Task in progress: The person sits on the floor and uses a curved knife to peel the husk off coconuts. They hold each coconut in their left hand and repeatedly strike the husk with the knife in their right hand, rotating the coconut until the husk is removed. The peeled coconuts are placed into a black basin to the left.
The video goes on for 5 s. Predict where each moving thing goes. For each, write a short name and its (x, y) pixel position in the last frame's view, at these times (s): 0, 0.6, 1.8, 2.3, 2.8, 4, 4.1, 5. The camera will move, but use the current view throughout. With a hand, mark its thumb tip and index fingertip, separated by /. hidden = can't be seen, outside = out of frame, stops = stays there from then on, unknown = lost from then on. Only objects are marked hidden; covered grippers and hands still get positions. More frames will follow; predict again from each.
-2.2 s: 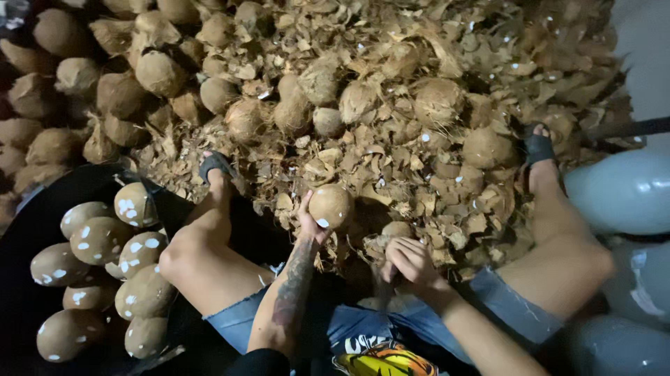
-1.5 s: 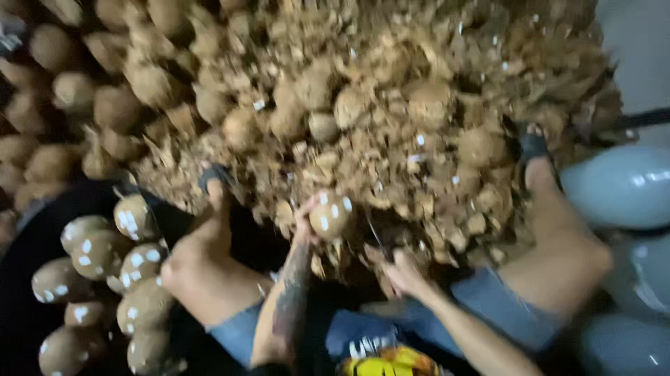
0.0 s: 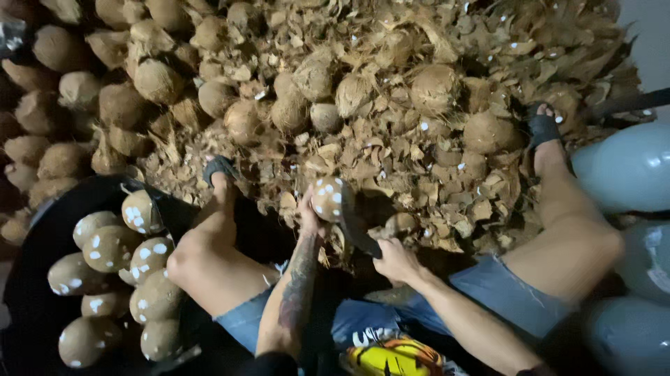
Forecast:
curved knife: (356, 230) (415, 295) (367, 229) (349, 235) (365, 244) (264, 159) (304, 146) hidden
peeled white-spotted coconut: (331, 198) (333, 206) (332, 203) (334, 205) (337, 210) (238, 254) (257, 233) (202, 190)
left hand: (306, 184)/(326, 187) (312, 195)/(334, 195) (311, 190)/(330, 190) (314, 189)/(334, 190) (314, 192)/(334, 193) (216, 261)/(229, 241) (239, 231)/(252, 220) (182, 241)/(182, 233)
right hand: (372, 269)/(379, 262) (383, 274)/(392, 279) (381, 269)/(397, 275) (379, 282)/(385, 265) (386, 294)/(388, 274) (292, 184)/(296, 166) (324, 182)/(331, 162) (244, 203)/(216, 150)

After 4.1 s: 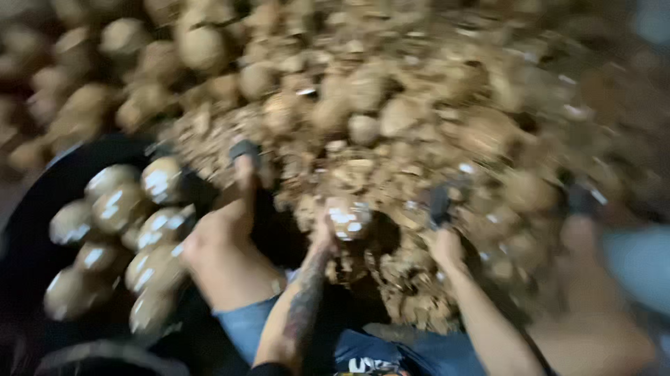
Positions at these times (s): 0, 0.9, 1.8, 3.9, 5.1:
curved knife: (439, 205) hidden hidden (462, 363) (414, 331)
peeled white-spotted coconut: (348, 218) (388, 166) (226, 133) (225, 142) (225, 142)
brown fibrous coconut: (284, 113) (284, 113) (284, 113) (414, 184) (397, 288)
left hand: (338, 200)/(350, 203) (312, 166)/(317, 161) (185, 186)/(186, 182) (390, 166)/(419, 179) (411, 261)/(415, 266)
right hand: (420, 243)/(439, 237) (379, 199)/(411, 148) (243, 171)/(232, 145) (442, 353)/(446, 348) (396, 359)/(405, 353)

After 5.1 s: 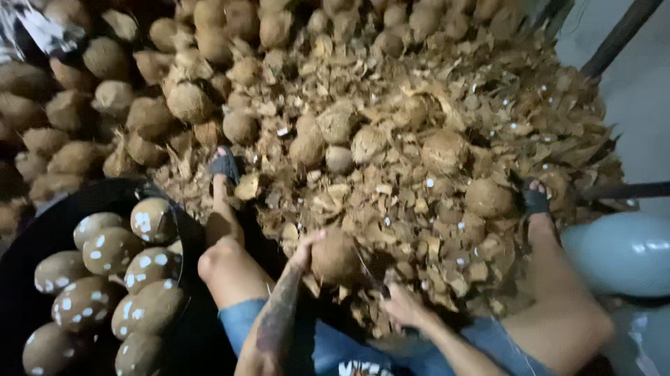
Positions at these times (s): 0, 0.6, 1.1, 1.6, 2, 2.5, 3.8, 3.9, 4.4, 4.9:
curved knife: (370, 272) (382, 264) (404, 229) (407, 224) stops
brown fibrous coconut: (336, 257) (333, 250) (322, 251) (349, 260) (345, 254) (346, 214) (364, 249) (373, 246) (377, 241) (324, 242)
strip of coconut husk fibre: hidden hidden hidden hidden hidden hidden (388, 232) (395, 220) (495, 127) (453, 71)
left hand: (322, 232)/(333, 231) (314, 228)/(334, 232) (328, 231)/(332, 229) (331, 227)/(334, 233) (338, 227)/(352, 227) (311, 205)/(336, 200) (370, 247)/(393, 223) (378, 235)/(400, 214) (354, 263)/(356, 239) (304, 231)/(323, 229)
right hand: (377, 301)/(378, 291) (376, 295)/(380, 309) (395, 264)/(404, 252) (377, 234)/(371, 257) (407, 211)/(386, 232) (400, 185)/(386, 180) (438, 181)/(406, 215) (468, 177)/(424, 205) (604, 163)/(611, 140) (487, 71)/(523, 109)

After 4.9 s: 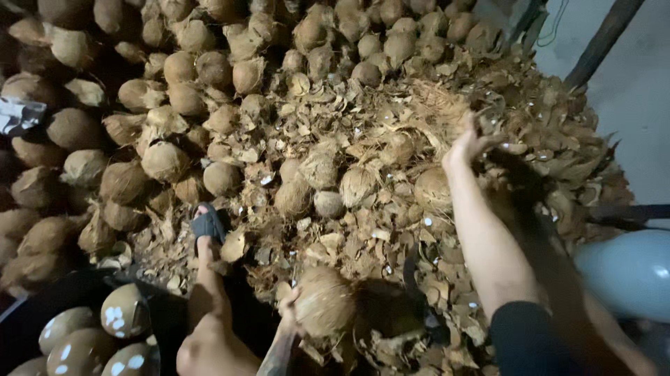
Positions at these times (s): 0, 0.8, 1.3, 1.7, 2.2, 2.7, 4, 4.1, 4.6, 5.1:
curved knife: (411, 266) (412, 278) (413, 300) outside outside outside outside (358, 344) outside (358, 333)
brown fibrous coconut: (322, 301) (329, 291) (317, 294) (320, 302) (321, 303) (323, 305) (333, 314) (328, 316) (323, 306) (323, 304)
left hand: (300, 291)/(321, 284) (304, 278)/(330, 277) (284, 284)/(313, 281) (296, 291)/(318, 283) (300, 292)/(320, 284) (300, 290)/(322, 282) (314, 290)/(335, 289) (310, 291)/(331, 288) (296, 295)/(314, 286) (298, 295)/(315, 286)
right hand: (474, 106)/(517, 139) (420, 324)/(427, 295) (402, 351)/(403, 354) outside outside outside outside outside outside outside

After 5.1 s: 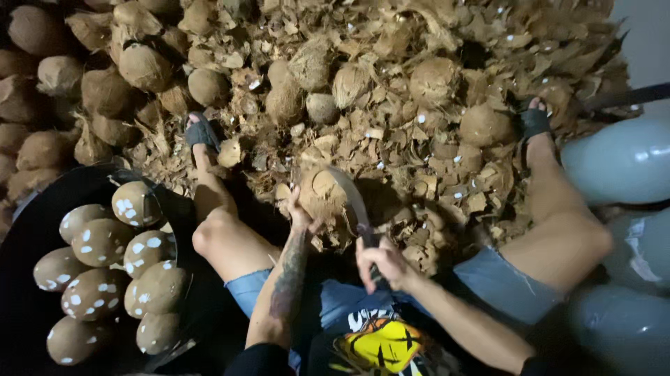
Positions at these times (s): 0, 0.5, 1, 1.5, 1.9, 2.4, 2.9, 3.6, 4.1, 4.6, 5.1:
curved knife: (355, 204) (389, 215) (364, 222) (354, 206) (459, 197) (395, 216) (361, 216) (400, 203) (373, 225) (359, 225) (438, 193)
left hand: (299, 185)/(315, 180) (290, 184)/(307, 177) (296, 178)/(299, 174) (296, 179)/(303, 176) (301, 183)/(310, 175) (300, 185)/(310, 183) (297, 182)/(308, 177) (286, 185)/(304, 181) (304, 183)/(317, 185) (300, 183)/(309, 180) (305, 179)/(323, 181)
right hand: (360, 270)/(367, 284) (386, 255)/(389, 263) (372, 259)/(378, 249) (372, 255)/(381, 255) (376, 241)/(384, 251) (381, 240)/(388, 255) (374, 257)/(377, 262) (389, 245)/(396, 260) (379, 263)/(384, 266) (379, 259)/(381, 266) (390, 263)/(397, 267)

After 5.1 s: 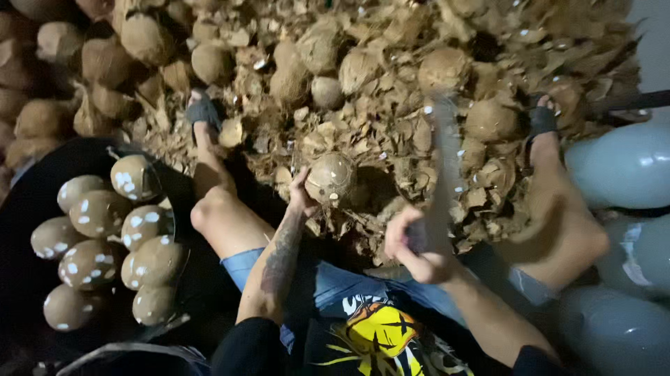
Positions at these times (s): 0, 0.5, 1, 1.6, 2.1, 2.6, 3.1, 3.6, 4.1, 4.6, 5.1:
curved knife: (442, 183) (355, 201) (378, 202) (358, 210) (358, 205) (382, 192) (380, 201) (468, 173) (372, 209) (363, 213) (492, 300)
brown fibrous coconut: (331, 178) (326, 175) (321, 177) (320, 180) (325, 179) (314, 166) (325, 175) (332, 189) (328, 191) (329, 195) (319, 183)
left hand: (307, 163)/(325, 166) (306, 171)/(319, 167) (293, 167)/(308, 165) (298, 166)/(311, 166) (296, 162)/(315, 165) (287, 155)/(310, 153) (294, 163)/(315, 163) (313, 166)/(335, 174) (315, 163)/(328, 168) (331, 168)/(321, 172) (296, 172)/(317, 166)
right hand: (390, 250)/(397, 254) (363, 261)/(369, 271) (373, 242)/(375, 255) (368, 251)/(375, 268) (365, 249)/(373, 264) (378, 269)/(384, 275) (376, 242)/(380, 253) (400, 242)/(406, 247) (380, 247)/(385, 254) (371, 255)/(377, 260) (396, 269)/(397, 271)

